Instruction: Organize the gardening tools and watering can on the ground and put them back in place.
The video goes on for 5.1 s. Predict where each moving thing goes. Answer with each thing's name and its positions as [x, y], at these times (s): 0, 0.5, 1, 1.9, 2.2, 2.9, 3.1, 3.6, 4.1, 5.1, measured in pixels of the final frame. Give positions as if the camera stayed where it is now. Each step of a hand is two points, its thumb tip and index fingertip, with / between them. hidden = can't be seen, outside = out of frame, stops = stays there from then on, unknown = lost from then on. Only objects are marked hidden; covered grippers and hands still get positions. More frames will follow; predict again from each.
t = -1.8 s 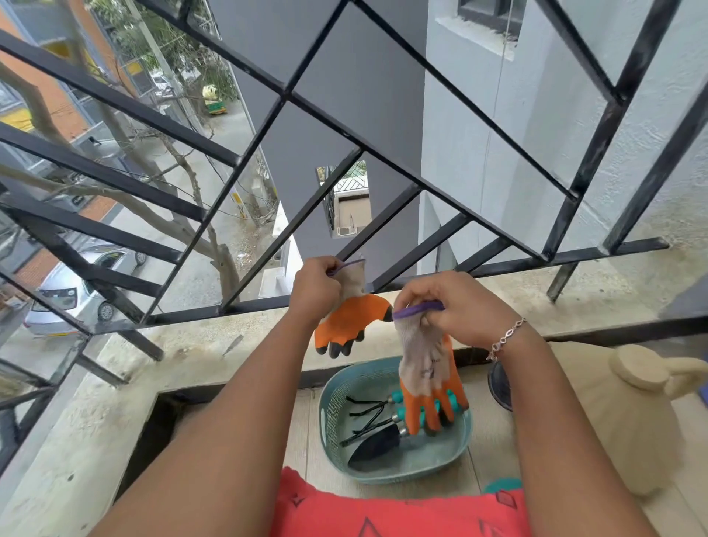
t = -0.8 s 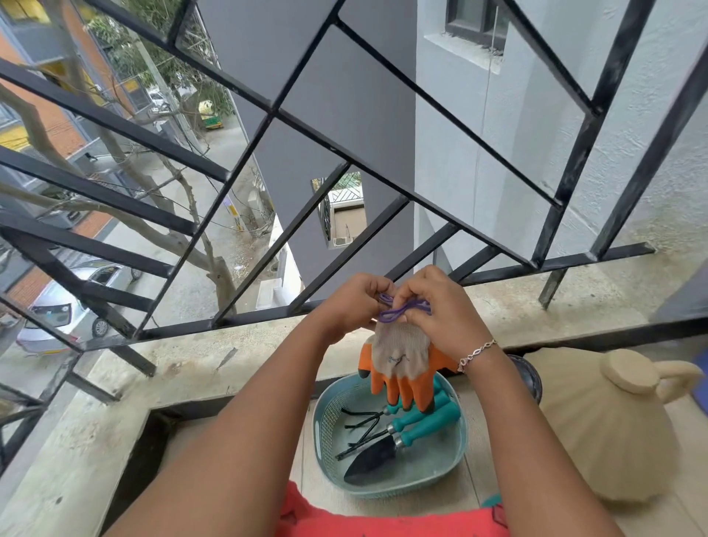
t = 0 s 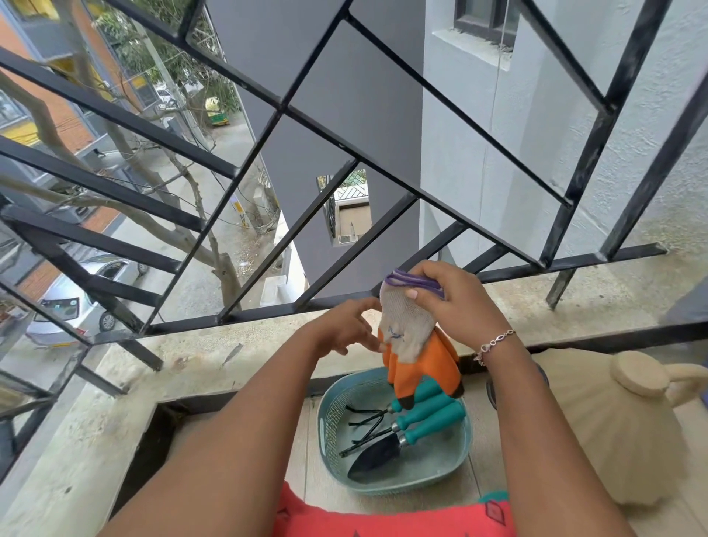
orange and grey gardening glove: [414, 338] [400, 335] [369, 410] [400, 419] [407, 422] stops
orange and grey gardening glove: [361, 361] [351, 369] [311, 437] [374, 454] [366, 460] hidden hidden hidden hidden hidden
left hand: [385, 349]/[389, 314] [382, 352]/[384, 327] [347, 400]/[348, 380] [373, 432]/[377, 416] [409, 358]/[399, 337] [390, 334]/[376, 331] [337, 447]/[324, 411] unknown
right hand: [404, 285]/[400, 277] [431, 274]/[426, 278] [422, 381]/[422, 376] [439, 382]/[442, 370] [406, 368]/[405, 342] [423, 425]/[416, 384] [454, 407]/[435, 369] unknown

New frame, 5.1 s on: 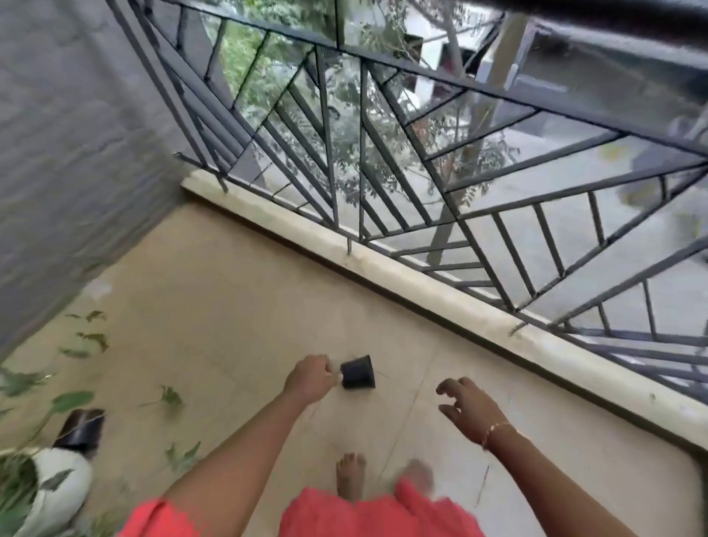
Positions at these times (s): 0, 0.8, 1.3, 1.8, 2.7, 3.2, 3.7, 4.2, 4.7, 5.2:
small black plastic pot: [357, 373] [357, 373] [355, 371] [406, 378] [616, 521] [698, 536] outside outside outside hidden
left hand: [337, 373]/[332, 374] [353, 342]/[351, 345] [357, 368]/[352, 368] [396, 363]/[399, 355] [606, 487]/[615, 487] [689, 516]/[687, 511] outside outside/[697, 517] outside [563, 465]/[539, 455]
right hand: [439, 405]/[435, 392] [398, 365]/[395, 361] unknown

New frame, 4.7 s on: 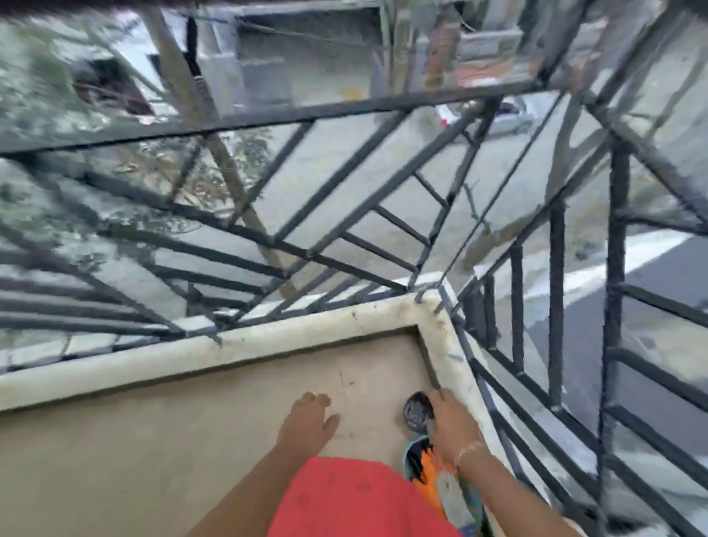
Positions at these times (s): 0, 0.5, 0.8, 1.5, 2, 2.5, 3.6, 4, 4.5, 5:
left hand: [337, 411]/[329, 398] outside outside outside outside unknown
right hand: [435, 414]/[423, 390] [168, 485]/[153, 458] outside outside outside unknown

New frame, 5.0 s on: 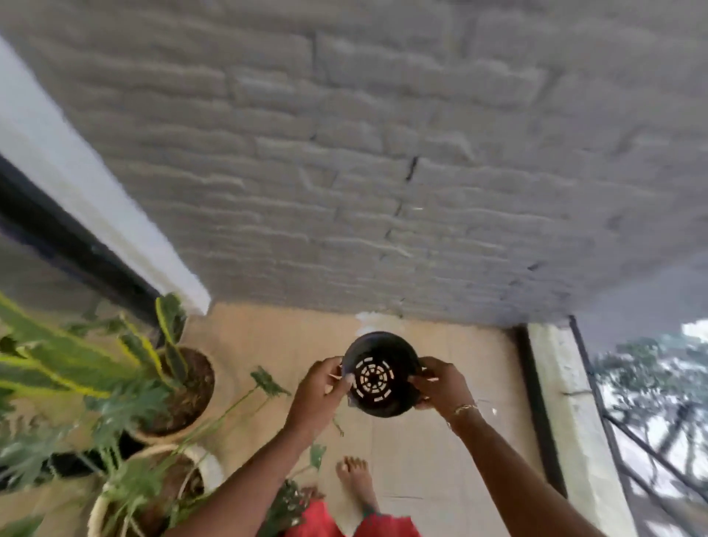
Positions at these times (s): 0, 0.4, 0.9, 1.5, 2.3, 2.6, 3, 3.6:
black plastic pot with slotted base: [381, 374] [470, 469] outside hidden hidden hidden hidden hidden
left hand: [353, 376]/[350, 366] [444, 463]/[457, 448] outside unknown
right hand: [411, 380]/[409, 370] outside/[521, 518] outside unknown

